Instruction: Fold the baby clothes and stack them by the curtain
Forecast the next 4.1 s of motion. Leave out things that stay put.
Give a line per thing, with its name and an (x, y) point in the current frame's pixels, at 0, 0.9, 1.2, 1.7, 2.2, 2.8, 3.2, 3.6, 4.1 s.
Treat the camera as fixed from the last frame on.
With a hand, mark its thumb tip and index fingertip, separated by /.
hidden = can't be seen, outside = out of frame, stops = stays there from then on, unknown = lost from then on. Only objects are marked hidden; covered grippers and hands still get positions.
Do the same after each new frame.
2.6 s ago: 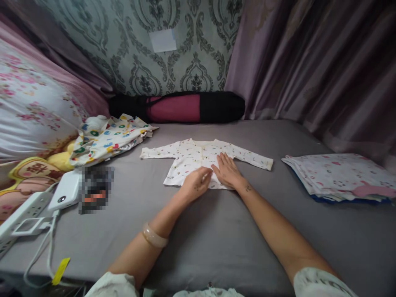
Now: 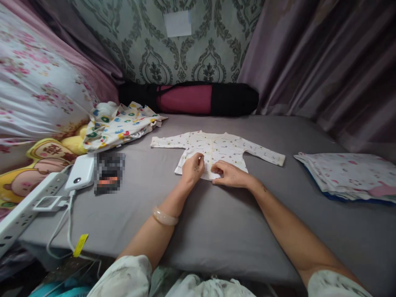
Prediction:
left hand: (202, 158)/(205, 157) (222, 176)/(219, 163) (222, 177)/(219, 163) (223, 177)/(219, 163) (224, 171)/(221, 165) (238, 146)/(241, 141) (244, 149)/(241, 140) (247, 153)/(242, 138) (238, 141)/(233, 134)
right hand: (214, 183)/(212, 175) (221, 164)/(223, 154) (224, 160)/(223, 153) (279, 157)/(278, 154) (276, 143)/(274, 144) (278, 125)/(274, 124) (279, 124)/(275, 123) (263, 117)/(260, 117) (254, 119)/(252, 121)

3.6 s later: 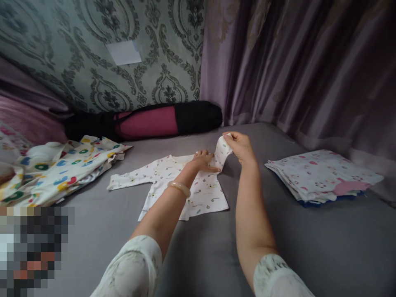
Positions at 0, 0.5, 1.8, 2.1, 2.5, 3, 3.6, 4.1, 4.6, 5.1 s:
left hand: (220, 172)/(214, 155) (208, 161)/(203, 153) (181, 164)/(180, 156) (181, 166)/(182, 157) (179, 167)/(180, 159) (178, 166)/(177, 160) (179, 169)/(181, 165) (158, 164)/(158, 162) (117, 177)/(105, 182) (117, 178)/(113, 180)
right hand: (224, 136)/(222, 135) (217, 138)/(216, 139) (199, 155)/(200, 151) (191, 161)/(201, 153) (194, 159)/(203, 152) (198, 159)/(207, 152) (187, 164)/(193, 155) (178, 170)/(181, 162) unknown

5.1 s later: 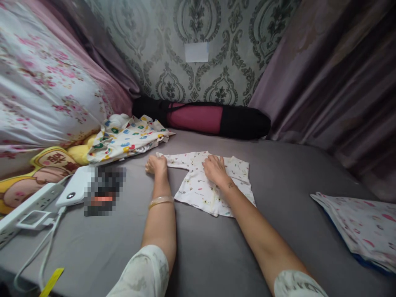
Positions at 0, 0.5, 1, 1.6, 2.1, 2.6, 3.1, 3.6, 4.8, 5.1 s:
left hand: (161, 157)/(158, 157) (161, 147)/(159, 143) (175, 137)/(174, 135) (222, 150)/(218, 153) (198, 171)/(194, 161) (195, 173)/(191, 168) (187, 174)/(187, 168) (207, 163)/(209, 161) (217, 165)/(213, 157) (218, 168)/(215, 160)
right hand: (203, 164)/(203, 163) (187, 164)/(190, 156) (191, 157)/(196, 152) (234, 157)/(219, 160) (225, 161)/(221, 162) (228, 164)/(226, 162) (229, 167)/(229, 165) (211, 168)/(212, 160) (221, 167)/(222, 160) (221, 169)/(222, 161)

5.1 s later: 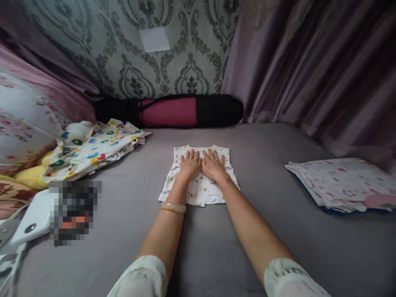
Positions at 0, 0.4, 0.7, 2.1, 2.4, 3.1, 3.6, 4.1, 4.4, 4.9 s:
white patterned baby shirt: (200, 175) (200, 175) (200, 175) (200, 175) (200, 175) (201, 175) (201, 167) (203, 161) (202, 158) (202, 158)
left hand: (200, 159)/(198, 152) (199, 157)/(191, 151) (195, 153)/(186, 148) (183, 181)/(182, 170) (179, 196)/(180, 179) unknown
right hand: (204, 159)/(204, 152) (208, 156)/(212, 150) (208, 152)/(213, 146) (215, 187)/(216, 172) (227, 201)/(223, 185) (240, 199)/(227, 197) (235, 174)/(230, 170) (231, 154)/(228, 151) (229, 149)/(226, 147) (227, 149)/(225, 149)

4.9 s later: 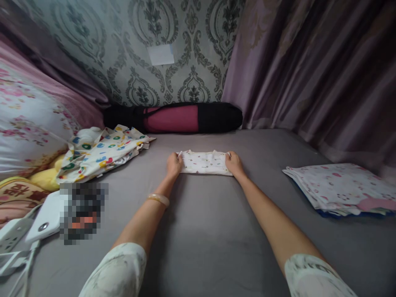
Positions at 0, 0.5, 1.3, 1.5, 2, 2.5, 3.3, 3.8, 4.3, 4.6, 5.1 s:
left hand: (180, 155)/(180, 157) (178, 155)/(177, 157) (201, 159)/(202, 156) (200, 161)/(199, 155) (198, 158)/(198, 153) (199, 159)/(199, 153) (196, 159)/(191, 152) (192, 159)/(186, 152) (186, 158)/(180, 153) (184, 158)/(176, 154) (187, 156)/(182, 150)
right hand: (227, 154)/(225, 154) (228, 153)/(228, 153) (203, 160)/(201, 154) (203, 163)/(201, 155) (202, 161)/(200, 153) (201, 160)/(200, 153) (204, 160)/(204, 153) (208, 160)/(209, 153) (213, 157)/(216, 151) (218, 158)/(223, 153) (217, 155)/(221, 150)

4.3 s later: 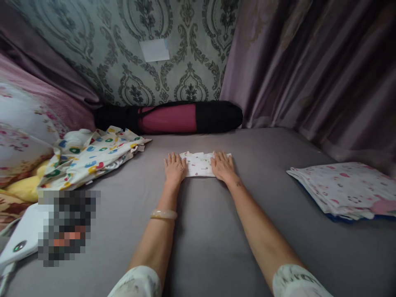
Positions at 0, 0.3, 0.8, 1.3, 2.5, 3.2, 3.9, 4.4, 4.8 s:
left hand: (184, 159)/(177, 154) (182, 160)/(174, 155) (185, 158)/(179, 152) (187, 158)/(181, 152) (188, 152)/(189, 149) (168, 154)/(171, 147) (161, 155)/(163, 149) (161, 152)/(164, 147) (183, 151)/(186, 147)
right hand: (213, 158)/(216, 152) (218, 159)/(223, 153) (217, 156)/(222, 150) (217, 158)/(220, 151) (196, 162)/(198, 154) (189, 162)/(193, 154) (177, 162)/(180, 154) (168, 170)/(167, 158) (189, 160)/(187, 150)

